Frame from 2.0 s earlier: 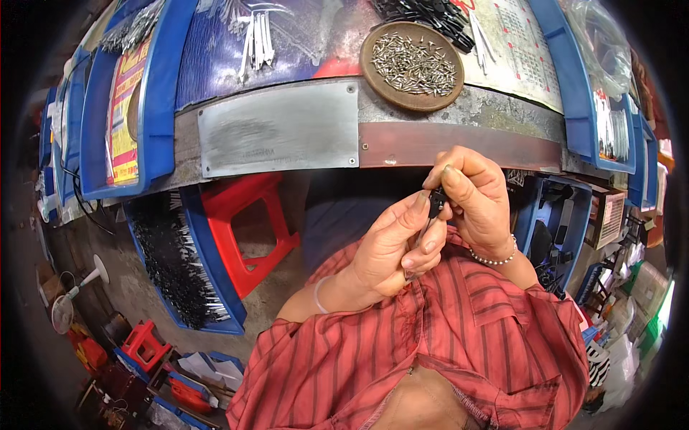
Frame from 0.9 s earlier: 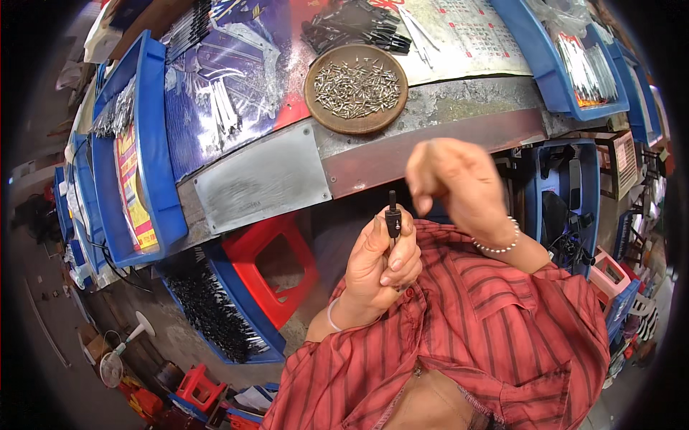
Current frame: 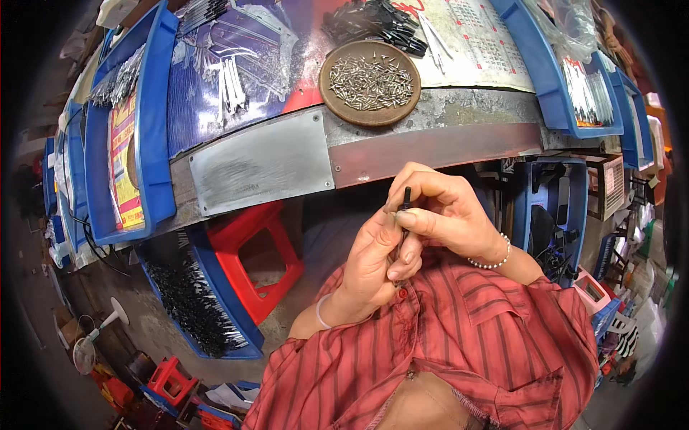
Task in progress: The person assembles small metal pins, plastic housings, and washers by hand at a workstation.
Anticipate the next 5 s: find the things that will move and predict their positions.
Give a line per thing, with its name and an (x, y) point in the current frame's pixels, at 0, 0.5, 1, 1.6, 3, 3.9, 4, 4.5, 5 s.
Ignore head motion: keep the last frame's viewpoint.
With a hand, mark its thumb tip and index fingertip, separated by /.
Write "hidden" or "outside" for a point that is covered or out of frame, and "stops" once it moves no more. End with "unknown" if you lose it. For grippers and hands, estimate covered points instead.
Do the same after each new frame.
metal compass with black plastic head: (403, 224) (406, 230) (398, 232) (376, 220) (394, 206) (392, 214) (391, 214) (362, 228) (206, 56)
small metal pin: hidden hidden hidden (374, 79) (399, 200) hidden hidden hidden hidden
left hand: (386, 212)/(415, 227) (384, 216)/(418, 217) (390, 213)/(417, 211) (361, 204)/(391, 207) (374, 196)/(396, 184) (377, 203)/(402, 197) (372, 201)/(405, 199) (362, 204)/(383, 192) (201, 188)/(217, 150)
right hand: (404, 222)/(402, 214) (417, 237)/(400, 218) (406, 212)/(395, 212) (387, 75)/(390, 71) (410, 205)/(413, 191) (394, 208)/(391, 192) (394, 194)/(392, 192) (400, 222)/(385, 204) (256, 34)/(243, 24)

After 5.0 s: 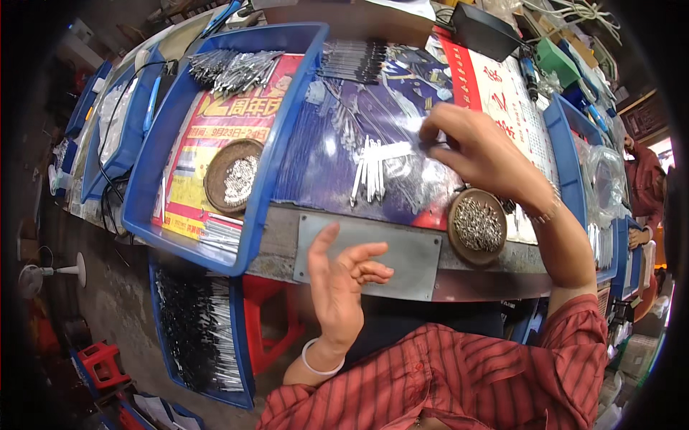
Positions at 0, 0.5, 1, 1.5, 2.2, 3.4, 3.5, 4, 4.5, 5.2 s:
metal compass with black plastic head: (404, 148) (348, 84) stops
silver metal compass leg with clamp end: hidden hidden hidden hidden (327, 161) (448, 332) (453, 331) (462, 334) (447, 316) (454, 317)
silver metal compass leg with needle tip: hidden hidden hidden hidden hidden (500, 191) (500, 187) (504, 194) (533, 254) (461, 329)
left hand: (332, 259)/(343, 225) (374, 269)/(349, 235) (372, 263)/(359, 235) (345, 187)/(342, 170) (317, 164)/(314, 147) (446, 342)/(449, 337) (451, 342)/(456, 335) (461, 345)/(465, 336) (459, 326)/(467, 323) (463, 323)/(468, 333)
right hand: (437, 152)/(434, 136) (374, 93)/(374, 85) (396, 95)/(395, 83) (508, 273)/(510, 263) (533, 258)/(532, 253) (513, 182)/(512, 167) (514, 182)/(513, 173) (516, 186)/(513, 166) (531, 259)/(536, 246) (518, 222)/(536, 198)

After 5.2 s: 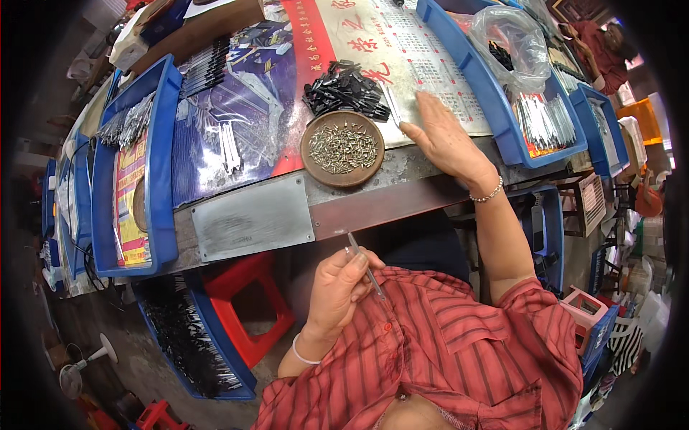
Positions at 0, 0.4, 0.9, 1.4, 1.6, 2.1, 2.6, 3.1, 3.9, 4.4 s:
silver metal compass leg with clamp end: (349, 253) (355, 261) (361, 265) (376, 273) (372, 273) (365, 279) (368, 277) (368, 279) (365, 276) (361, 275)
silver metal compass leg with needle tip: (364, 263) (368, 271) (375, 274) (391, 281) (389, 279) (383, 284) (385, 283) (384, 285) (380, 281) (377, 281)
left hand: (360, 256)/(378, 266) (366, 264)/(381, 272) (374, 268)/(388, 275) (393, 279)/(402, 279) (392, 278)/(400, 277) (387, 286)/(392, 289) (389, 282)/(397, 282) (389, 283)/(396, 281) (387, 280)/(393, 281) (386, 279)/(387, 278)
right hand: (410, 126)/(427, 94) (402, 185)/(392, 145) (395, 243)/(388, 212) (390, 259)/(387, 262) (386, 256)/(381, 262) (448, 133)/(449, 136) (533, 163)/(536, 149) (383, 269)/(381, 273) (377, 261)/(375, 267) (370, 260)/(366, 268)

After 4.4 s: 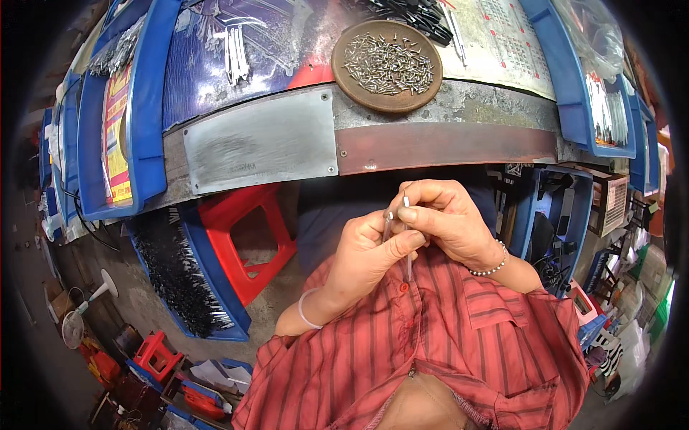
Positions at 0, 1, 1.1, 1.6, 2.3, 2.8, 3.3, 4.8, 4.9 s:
silver metal compass leg with clamp end: (388, 225) (381, 216) (386, 217) (405, 218) (421, 242) (426, 239) (418, 234) (424, 232) (425, 234)
silver metal compass leg with needle tip: (407, 236) (423, 219) (454, 204) (423, 248) (427, 243) (431, 241) (424, 235) (430, 233) (431, 235)
small washer: hidden hidden hidden hidden hidden hidden (519, 177) (464, 210) (443, 228)
left hand: (418, 235)/(418, 233) (389, 218)/(399, 237) (385, 216)/(408, 227) (399, 228)/(404, 219) (416, 251)/(416, 243) (421, 250)/(422, 243) stops
right hand: (405, 211)/(398, 218) (419, 272)/(413, 261) (434, 258)/(441, 239) (425, 241)/(417, 230) (458, 202)/(451, 183) (541, 167)/(562, 139) (536, 181)/(540, 158) (473, 220)/(467, 206) (451, 233)/(445, 216)

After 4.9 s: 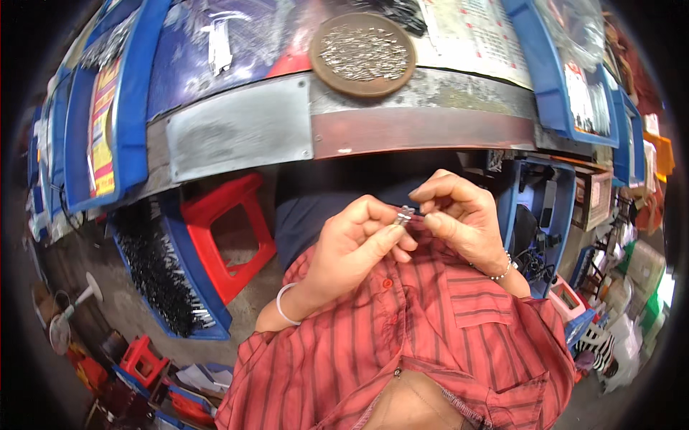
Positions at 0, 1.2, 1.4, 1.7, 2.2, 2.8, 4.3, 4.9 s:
silver metal compass leg with clamp end: (401, 218) (383, 239) (384, 236) (382, 231) (371, 223) (367, 224) (382, 236) (383, 233)
silver metal compass leg with needle tip: (407, 219) (389, 238) (390, 235) (388, 230) (377, 222) (374, 224) (386, 236) (387, 233)
left hand: (396, 229)/(400, 223) (384, 202)/(391, 210) (384, 199)/(393, 207) (379, 195)/(389, 205) (351, 173)/(384, 190) (352, 199)/(384, 223) (369, 213)/(397, 228) (363, 199)/(394, 218)
right hand: (427, 216)/(420, 199) (379, 175)/(389, 187) (375, 172)/(388, 186) (372, 171)/(381, 184) (370, 163)/(378, 177) outside (388, 181)/(374, 191) (392, 177)/(379, 186)

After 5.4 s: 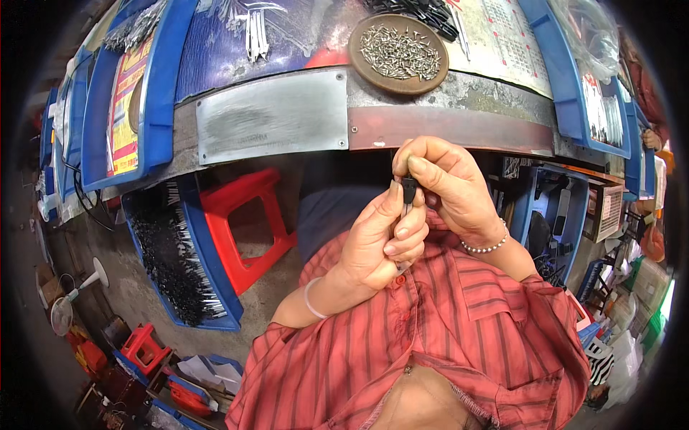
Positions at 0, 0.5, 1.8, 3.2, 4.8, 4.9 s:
silver metal compass leg with clamp end: (405, 215) (398, 191) (386, 190) (400, 219) (370, 220) (370, 220)
silver metal compass leg with needle tip: (409, 215) (403, 191) (391, 189) (403, 220) (373, 223) (372, 223)
black plastic compass head housing: (409, 188) (401, 163) (391, 161) (415, 176) (386, 200) (388, 200)
left hand: (386, 182)/(418, 198) (378, 161)/(407, 177) (369, 161)/(400, 174) (397, 181)/(420, 176) (366, 192)/(386, 214) (367, 193)/(386, 215)
right hand: (416, 160)/(401, 171) (409, 123)/(393, 130) (418, 137)/(413, 129) (407, 189)/(401, 181) (483, 195)/(477, 197) (483, 195)/(477, 197)

